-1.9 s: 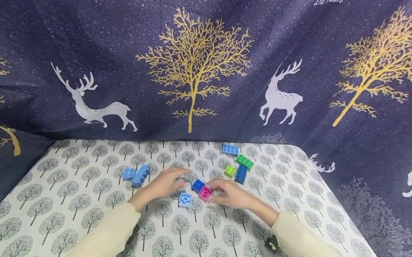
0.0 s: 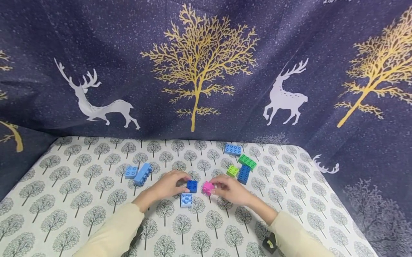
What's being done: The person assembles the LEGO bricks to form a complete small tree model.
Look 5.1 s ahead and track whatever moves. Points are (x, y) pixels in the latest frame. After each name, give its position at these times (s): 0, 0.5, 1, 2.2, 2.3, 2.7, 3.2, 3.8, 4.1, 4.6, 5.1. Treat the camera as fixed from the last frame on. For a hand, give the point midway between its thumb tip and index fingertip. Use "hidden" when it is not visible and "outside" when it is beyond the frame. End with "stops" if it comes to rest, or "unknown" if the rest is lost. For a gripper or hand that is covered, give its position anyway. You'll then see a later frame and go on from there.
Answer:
pink square brick: (208, 188) (209, 187) (212, 183) (194, 181) stops
right hand: (210, 189) (212, 186) (213, 185) (195, 182) stops

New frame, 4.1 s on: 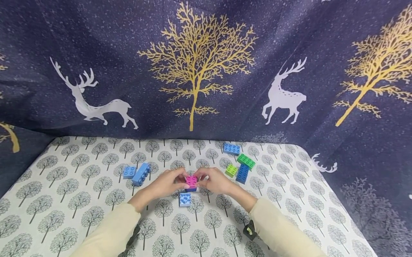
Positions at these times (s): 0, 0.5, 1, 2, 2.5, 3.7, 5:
left hand: (187, 185) (186, 185) (186, 185) (187, 201) (191, 203) (176, 196) (182, 201)

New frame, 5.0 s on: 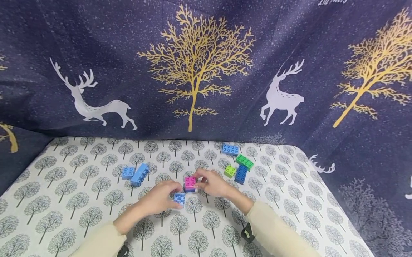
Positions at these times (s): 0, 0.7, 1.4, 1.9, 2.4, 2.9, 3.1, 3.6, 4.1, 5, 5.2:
pale blue square brick: (180, 200) (180, 194) (175, 194) (173, 192) (183, 176) (190, 177) stops
left hand: (181, 201) (182, 197) (175, 196) (173, 194) (179, 177) (185, 178) (186, 179) stops

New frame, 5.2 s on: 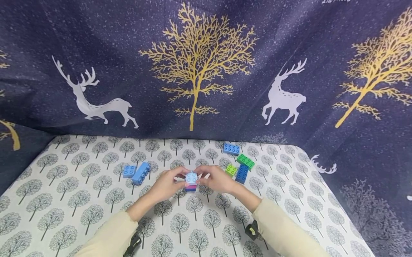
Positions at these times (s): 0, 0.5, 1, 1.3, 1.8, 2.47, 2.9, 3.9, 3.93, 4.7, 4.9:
right hand: (194, 179) (194, 180) (194, 180) (194, 180) (194, 180) (215, 173) (239, 173) (240, 179) (240, 179) (239, 180) (237, 176)

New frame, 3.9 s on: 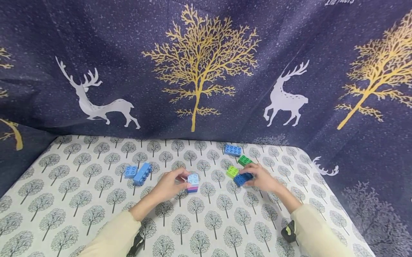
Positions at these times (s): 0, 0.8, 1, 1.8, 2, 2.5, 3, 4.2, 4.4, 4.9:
long dark blue brick: (243, 178) (243, 180) (241, 176) (216, 174) (210, 175) (205, 175) stops
left hand: (189, 182) (189, 182) (189, 182) (189, 182) (188, 183) (189, 182) (189, 183) (189, 183) (186, 180) (159, 168)
right hand: (242, 180) (240, 181) (239, 178) (214, 176) (207, 176) (201, 176) stops

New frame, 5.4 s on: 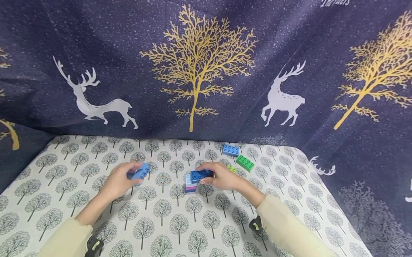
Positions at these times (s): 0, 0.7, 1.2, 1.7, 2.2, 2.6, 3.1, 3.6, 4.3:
long sky blue brick: (141, 173) (146, 175) (148, 175) (148, 176) (150, 177) (151, 177) (162, 176) (176, 176) (181, 177)
left hand: (140, 173) (140, 177) (141, 177) (147, 178) (149, 178) (148, 178) (158, 176) (173, 177) (178, 177)

